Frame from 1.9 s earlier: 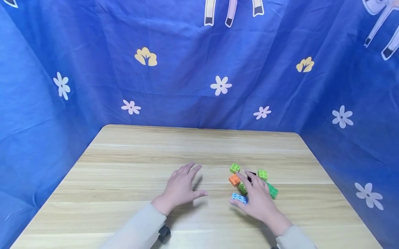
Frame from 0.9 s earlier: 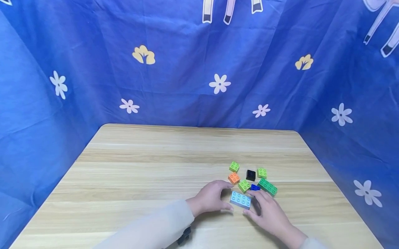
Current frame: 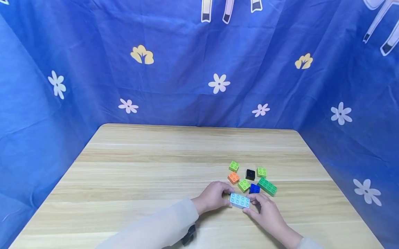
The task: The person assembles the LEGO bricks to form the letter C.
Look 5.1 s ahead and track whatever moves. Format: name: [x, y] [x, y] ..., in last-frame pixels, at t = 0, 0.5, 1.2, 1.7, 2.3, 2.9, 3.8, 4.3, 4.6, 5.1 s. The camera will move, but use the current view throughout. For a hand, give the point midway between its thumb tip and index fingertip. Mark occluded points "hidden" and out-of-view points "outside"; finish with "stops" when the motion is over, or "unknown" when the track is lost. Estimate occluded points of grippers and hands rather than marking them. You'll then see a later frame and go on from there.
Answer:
light blue long brick: [240, 201] [230, 200] [207, 197] [203, 197] stops
dark blue square brick: [254, 189] [254, 189] [254, 189] [254, 189] [254, 189] [254, 189] [255, 190] [254, 190] [254, 190] [240, 189]
left hand: [224, 201] [213, 201] [190, 199] [185, 200] stops
right hand: [235, 205] [225, 204] [203, 199] [198, 199] [198, 199] [217, 193] [246, 191] [245, 192] [245, 191] [230, 191]

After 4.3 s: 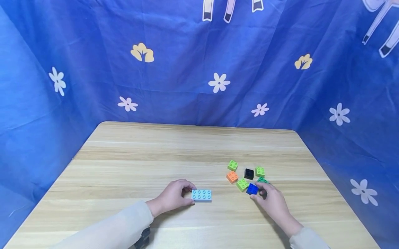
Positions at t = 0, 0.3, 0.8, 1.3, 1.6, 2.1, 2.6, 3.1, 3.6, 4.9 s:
dark blue square brick: [252, 189] [253, 188] [239, 187] [219, 190] [209, 192] [198, 193] [193, 192] stops
right hand: [244, 190] [244, 190] [229, 190] [208, 192] [199, 193] [187, 195] [182, 194] stops

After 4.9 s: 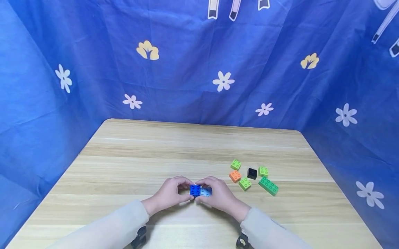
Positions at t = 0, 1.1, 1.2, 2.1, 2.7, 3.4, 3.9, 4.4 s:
lime green square brick: [245, 184] [245, 184] [245, 184] [245, 185] [229, 191] [217, 191] stops
right hand: [185, 193] [234, 184] [235, 184] [236, 186] [219, 192] [207, 192] stops

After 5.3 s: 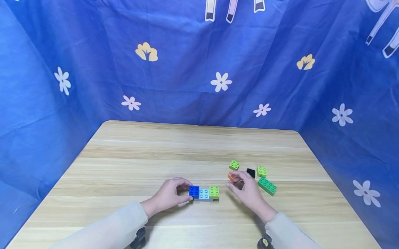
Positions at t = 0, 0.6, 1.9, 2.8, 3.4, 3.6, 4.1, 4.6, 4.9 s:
orange square brick: [231, 177] [234, 176] [223, 173] [196, 186] [194, 189] stops
right hand: [218, 181] [224, 176] [214, 174] [187, 187] [185, 190] stops

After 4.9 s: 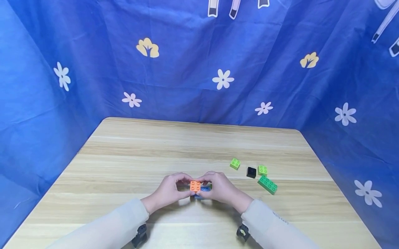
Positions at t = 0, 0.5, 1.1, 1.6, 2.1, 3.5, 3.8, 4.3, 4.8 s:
lime green square brick: [235, 164] [235, 164] [235, 164] [235, 164] [235, 163] [199, 178] [196, 180] stops
right hand: [185, 188] [188, 185] [215, 165] [225, 161] [225, 164] [188, 181] [186, 185] stops

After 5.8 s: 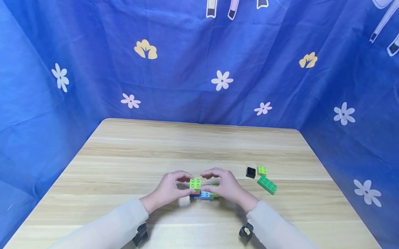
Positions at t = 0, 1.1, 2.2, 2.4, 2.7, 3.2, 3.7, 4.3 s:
black square brick: [251, 172] [251, 172] [244, 168] [235, 168] [222, 170] [204, 175] [196, 181] [195, 181]
right hand: [191, 183] [240, 169] [233, 169] [224, 169] [210, 171] [192, 177] [184, 182] [183, 183]

